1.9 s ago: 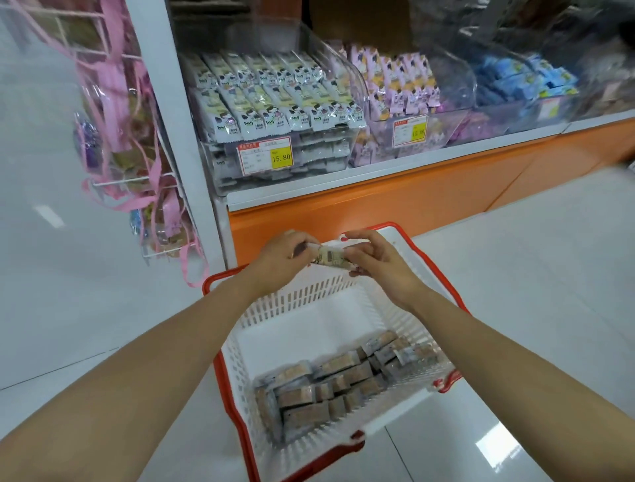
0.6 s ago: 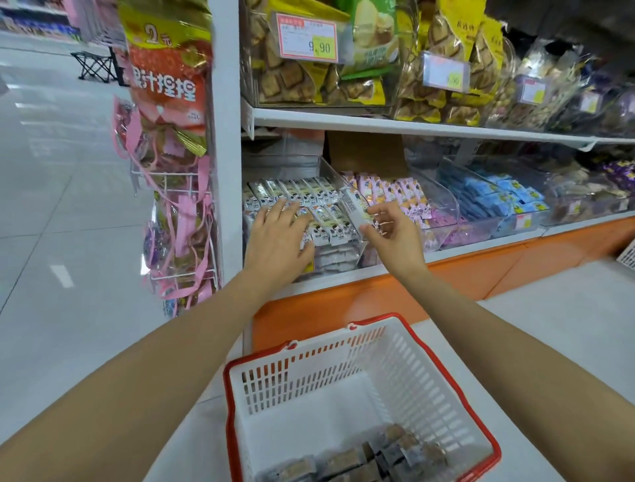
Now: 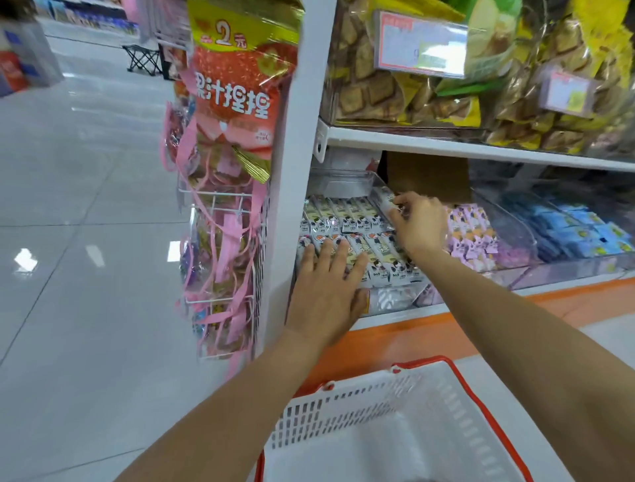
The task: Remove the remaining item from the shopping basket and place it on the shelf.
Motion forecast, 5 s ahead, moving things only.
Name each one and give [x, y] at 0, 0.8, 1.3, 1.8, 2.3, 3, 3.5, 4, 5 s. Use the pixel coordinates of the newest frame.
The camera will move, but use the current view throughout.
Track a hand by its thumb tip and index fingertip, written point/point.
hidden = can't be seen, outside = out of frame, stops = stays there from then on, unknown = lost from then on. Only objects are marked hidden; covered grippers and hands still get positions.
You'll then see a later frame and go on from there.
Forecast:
small white snack packet: hidden hidden hidden hidden outside [399, 424] [373, 371] [377, 384] [395, 362]
left hand: [365, 284]/[361, 251] [366, 288]/[361, 249] [357, 399]/[371, 364] [366, 420]/[365, 370] [364, 421]/[365, 370] [398, 440]/[400, 405] [378, 378]/[372, 372] [361, 359]/[359, 361] [414, 382]/[391, 369]
right hand: [392, 206]/[397, 200] [400, 230]/[398, 223] [419, 378]/[414, 370] outside outside [417, 401]/[410, 405] [376, 403]/[382, 371] [393, 387]/[385, 370] [402, 397]/[399, 353]

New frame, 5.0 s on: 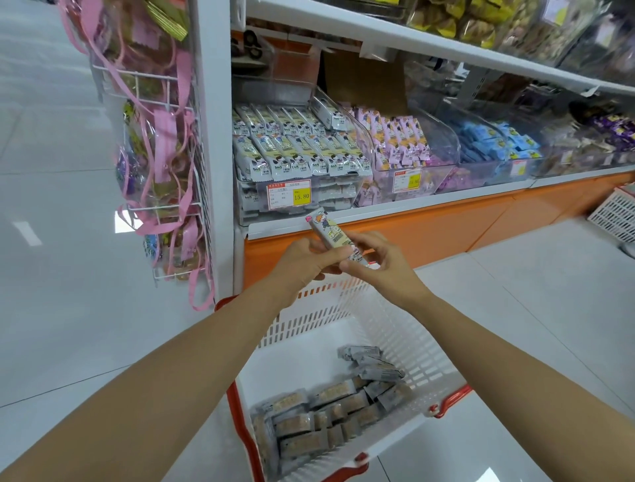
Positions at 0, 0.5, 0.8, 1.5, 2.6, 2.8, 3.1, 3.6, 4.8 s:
small white snack packet: [335, 237] [356, 149] [334, 112] [319, 115] hidden hidden hidden [318, 116] [318, 116]
small white snack packet: hidden hidden hidden hidden [368, 359] [360, 358] [353, 352] [336, 305] [358, 186]
left hand: [352, 249]/[335, 249] [302, 178]/[298, 151] [293, 188]/[290, 146] [287, 193]/[284, 156] [302, 308]/[306, 268] [303, 306]/[306, 269] [302, 306]/[305, 269] [315, 285]/[320, 280] [327, 182]/[317, 157]
right hand: [342, 261]/[339, 231] [365, 163]/[368, 142] [340, 118]/[343, 99] [323, 120]/[322, 112] [364, 341]/[363, 336] [361, 358]/[363, 351] [351, 350]/[356, 347] [351, 296]/[344, 285] [378, 199]/[380, 187]

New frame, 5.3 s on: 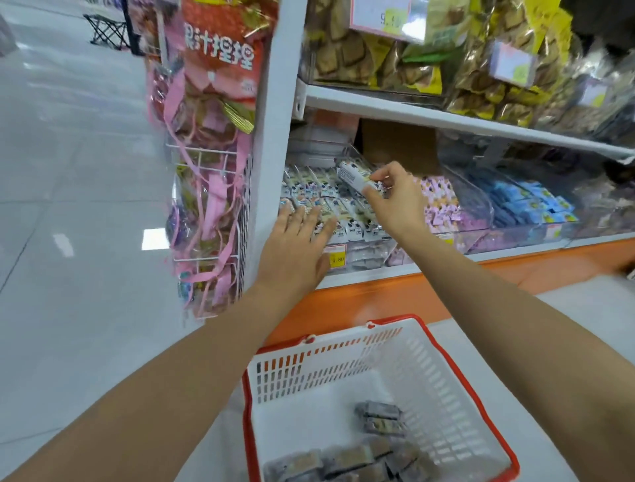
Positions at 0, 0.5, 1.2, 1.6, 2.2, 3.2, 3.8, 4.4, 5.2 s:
small white snack packet: [357, 178] [335, 171] [340, 175] stops
small white snack packet: [379, 409] [379, 409] [379, 409] [379, 409] [366, 405] [369, 379] [348, 349] [378, 265] [324, 176]
left hand: [329, 250]/[333, 211] [321, 250]/[326, 217] [337, 277]/[352, 240] [324, 356]/[335, 318] [327, 363]/[330, 320] [335, 363]/[338, 325] [336, 351]/[339, 344] [329, 274]/[334, 237] [313, 262]/[316, 220]
right hand: [367, 184]/[373, 178] [339, 176]/[344, 169] [378, 237]/[371, 237] [383, 352]/[377, 346] [364, 416]/[360, 412] [365, 378]/[371, 351] [367, 356]/[370, 344] [396, 286]/[397, 276] [327, 176]/[331, 173]

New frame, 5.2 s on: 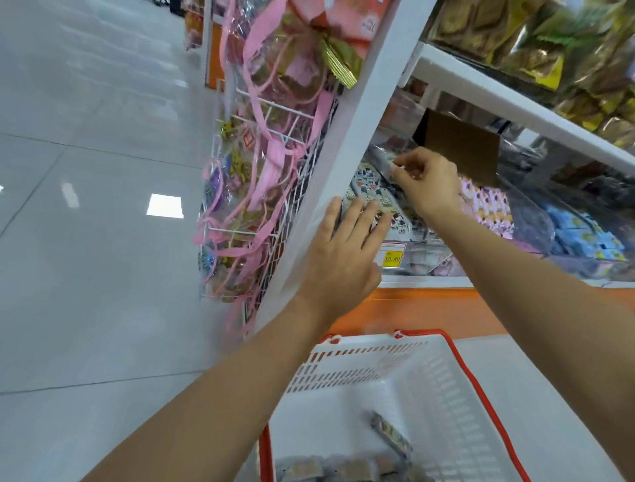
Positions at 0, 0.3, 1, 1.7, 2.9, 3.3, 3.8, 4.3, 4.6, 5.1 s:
small white snack packet: [391, 434] [391, 434] [391, 434] [384, 421] [395, 362] [393, 342] [467, 276] [395, 165] [380, 162] [378, 162]
left hand: [368, 258]/[381, 211] [368, 259]/[379, 213] [384, 330]/[398, 313] [357, 367]/[368, 325] [390, 361]/[391, 343] [384, 328]/[385, 329] [406, 287]/[402, 261] [366, 266]/[380, 214] [356, 262]/[375, 215] [355, 262]/[375, 214]
right hand: [394, 165]/[397, 162] [388, 165]/[393, 164] [435, 292]/[432, 298] [380, 413]/[381, 409] [408, 354]/[406, 355] [406, 360]/[410, 343] [486, 306]/[493, 298] [413, 171]/[421, 166] [380, 158]/[388, 154] [387, 169]/[384, 169]

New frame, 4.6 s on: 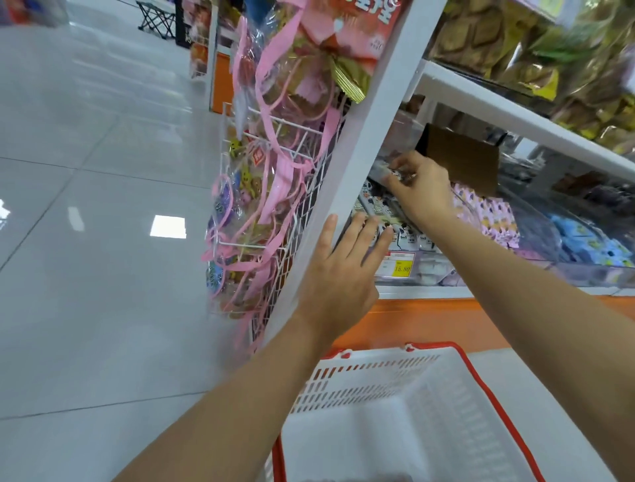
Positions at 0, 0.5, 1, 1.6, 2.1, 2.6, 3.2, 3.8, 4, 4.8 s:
small white snack packet: outside outside outside outside [365, 469] [400, 403] [409, 343] [454, 292] [455, 238] [382, 167]
left hand: [366, 272]/[384, 225] [365, 273]/[383, 224] [401, 340]/[422, 317] [371, 377]/[381, 336] [373, 379]/[383, 339] [389, 402]/[393, 387] [405, 350]/[407, 344] [410, 291]/[415, 260] [388, 282]/[396, 232] [348, 272]/[370, 224]
right hand: [386, 170]/[393, 167] [392, 180]/[389, 181] [450, 296]/[446, 306] [377, 465]/[379, 456] [379, 462]/[389, 466] [406, 390]/[421, 410] [412, 374]/[428, 361] [469, 323]/[482, 309] [471, 270]/[481, 259] [366, 164]/[375, 158]

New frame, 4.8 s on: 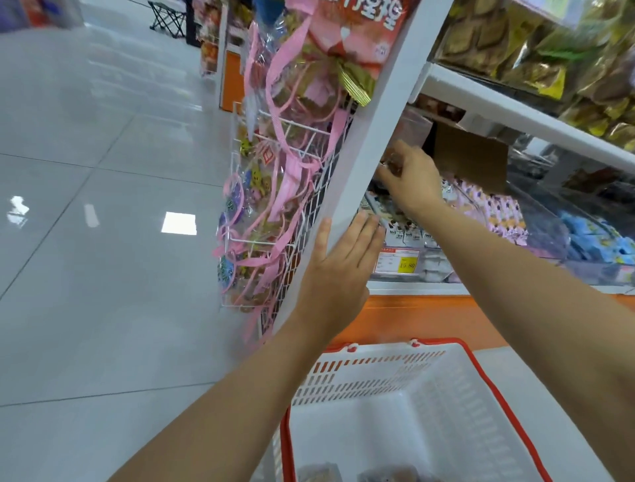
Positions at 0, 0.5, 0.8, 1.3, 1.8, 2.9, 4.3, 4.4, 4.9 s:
small white snack packet: [389, 166] [380, 171] [370, 168] [370, 168] [370, 168] [370, 168] hidden hidden hidden
small white snack packet: [319, 474] [319, 474] [319, 474] [319, 474] [319, 474] [386, 377] [397, 176] [389, 170] [364, 171]
left hand: [354, 268]/[376, 222] [350, 273]/[378, 223] [390, 316]/[421, 271] [373, 373]/[400, 334] [363, 375]/[380, 333] [396, 377]/[395, 361] [368, 284]/[385, 226] [365, 281]/[385, 223] [355, 288]/[376, 230]
right hand: [373, 163]/[381, 157] [391, 181]/[388, 171] [447, 225]/[440, 220] [426, 380]/[420, 375] [342, 470]/[336, 448] [404, 367]/[408, 366] [404, 190]/[409, 182] [391, 178]/[396, 171] [359, 172]/[357, 165]

